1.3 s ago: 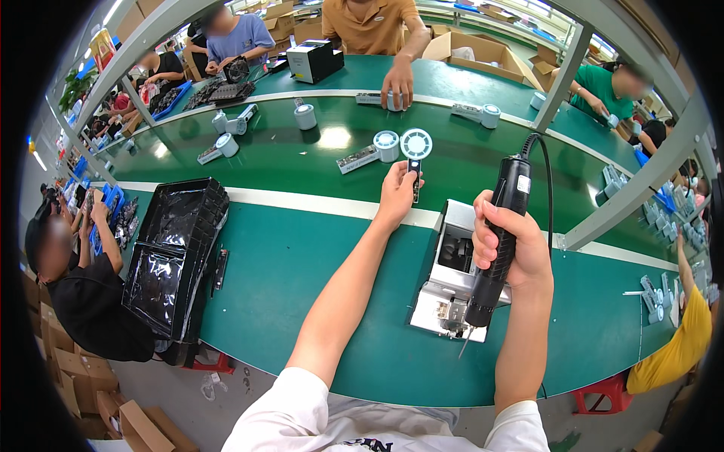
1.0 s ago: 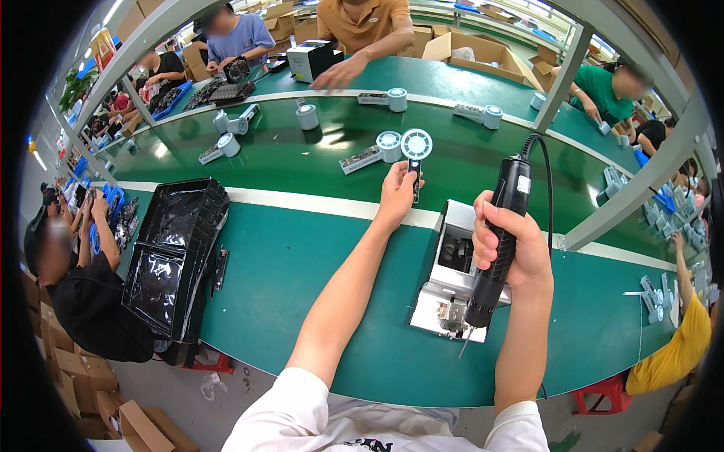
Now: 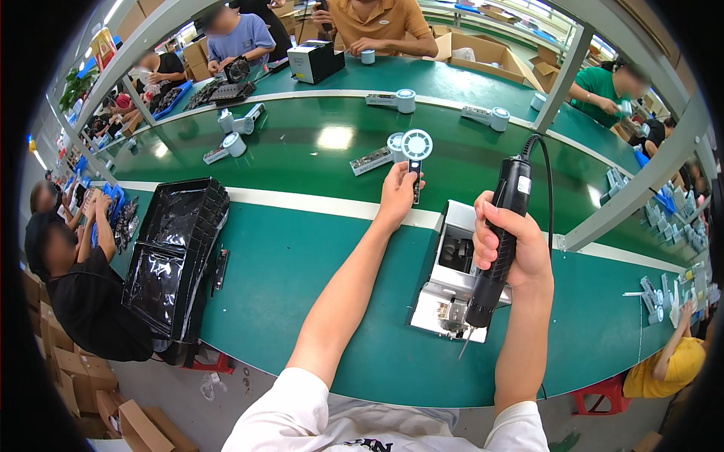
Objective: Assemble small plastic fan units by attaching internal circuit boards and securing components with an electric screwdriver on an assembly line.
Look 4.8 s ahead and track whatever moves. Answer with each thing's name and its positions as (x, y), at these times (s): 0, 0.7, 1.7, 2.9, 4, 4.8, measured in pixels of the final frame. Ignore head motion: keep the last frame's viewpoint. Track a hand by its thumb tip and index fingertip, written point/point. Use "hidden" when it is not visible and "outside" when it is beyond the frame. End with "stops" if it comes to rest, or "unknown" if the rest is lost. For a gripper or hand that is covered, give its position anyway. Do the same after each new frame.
light blue handheld fan: (416, 159) (416, 159) (416, 160) (494, 139) (467, 134) (409, 121)
left hand: (413, 173)/(416, 166) (414, 174)/(416, 166) (413, 173)/(415, 169) (488, 175)/(487, 149) (469, 157)/(467, 143) (402, 130)/(402, 122)
right hand: (488, 206)/(485, 213) (490, 204)/(489, 214) (490, 203)/(488, 211) (496, 202)/(490, 208) (486, 210)/(485, 212) (476, 216)/(477, 219)

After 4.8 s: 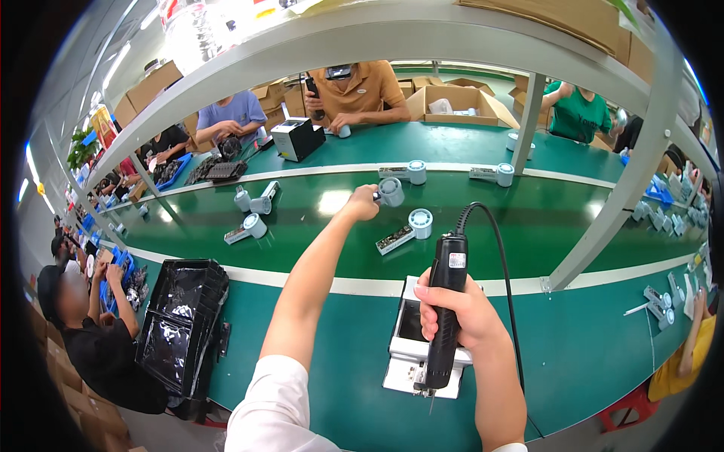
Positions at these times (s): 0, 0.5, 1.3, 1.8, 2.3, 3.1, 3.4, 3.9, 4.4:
black electric screwdriver: (446, 311) (450, 310) (448, 312) (444, 316) (446, 317) (441, 317) (457, 317) (475, 336) (494, 354)
light blue handheld fan: (385, 193) (387, 199) (391, 229) stops
light blue handheld fan: (408, 231) (408, 231) (331, 347) (318, 414) (323, 406) (324, 400) (323, 404) (329, 398) (333, 400)
left hand: (380, 202)/(380, 194) (402, 202)/(408, 189) (353, 329)/(343, 290) (363, 403)/(336, 374) (368, 436)/(356, 415) (380, 435)/(366, 414) (382, 435)/(370, 414) stops
right hand: (422, 290)/(426, 291) (422, 291)/(425, 290) (424, 285)/(432, 287) (423, 285)/(429, 286) (428, 286)/(432, 287) (423, 285)/(427, 288) (447, 275)/(447, 280) (473, 296)/(468, 298) (511, 311)/(499, 303)

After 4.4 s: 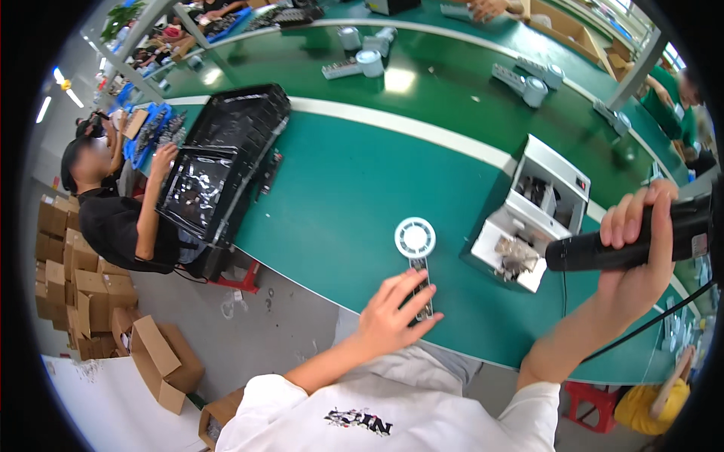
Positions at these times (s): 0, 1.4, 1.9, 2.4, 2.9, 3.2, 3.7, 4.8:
black electric screwdriver: (633, 240) (558, 235) (498, 221) (488, 221) (483, 238) (603, 253) (582, 223) (505, 318)
right hand: (663, 196)/(652, 186) (537, 201)/(555, 196) (467, 184)/(491, 179) (451, 189)/(474, 187) (438, 213)/(461, 205) (616, 212)/(614, 195) (564, 191)/(577, 191) (499, 315)/(532, 294)

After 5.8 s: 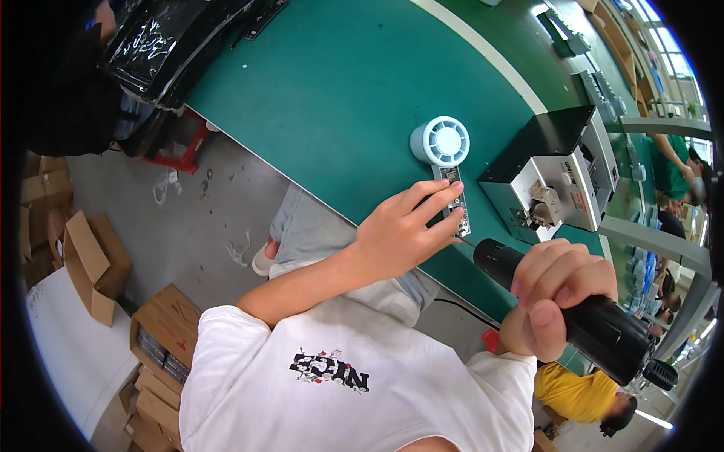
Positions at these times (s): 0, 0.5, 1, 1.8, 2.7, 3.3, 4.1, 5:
black electric screwdriver: (566, 304) (596, 300) (637, 256) (609, 283) (592, 281) (590, 281) (575, 295) (635, 256)
right hand: (526, 305)/(570, 291) (617, 315)/(629, 287) (670, 242)/(666, 237) (640, 280)/(641, 260) (599, 268)/(611, 253) (600, 270)/(610, 257) (548, 285)/(577, 277) (658, 236)/(661, 230)

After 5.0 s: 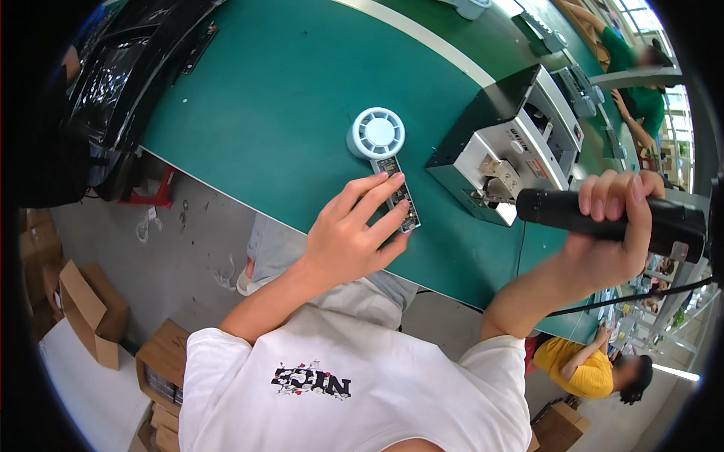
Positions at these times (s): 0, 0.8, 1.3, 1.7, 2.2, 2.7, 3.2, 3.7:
black electric screwdriver: (611, 219) (519, 156) (500, 154) (497, 169) (490, 189) (568, 278) (560, 244) (564, 270)
light blue handheld fan: (384, 157) (388, 158) (390, 159) (390, 160) (389, 160) (387, 155) (401, 151) (391, 155)
left hand: (396, 228)/(401, 207) (400, 227)/(402, 208) (402, 228)/(402, 208) (402, 228)/(405, 208) (402, 229)/(406, 208) (408, 230)/(408, 206) (419, 226)/(419, 204) (408, 227)/(411, 206)
right hand: (636, 191)/(638, 184) (528, 85)/(550, 78) (480, 83)/(519, 88) (464, 108)/(515, 100) (432, 141)/(494, 131) (663, 359)/(647, 230) (649, 262)/(613, 204) (635, 342)/(640, 230)

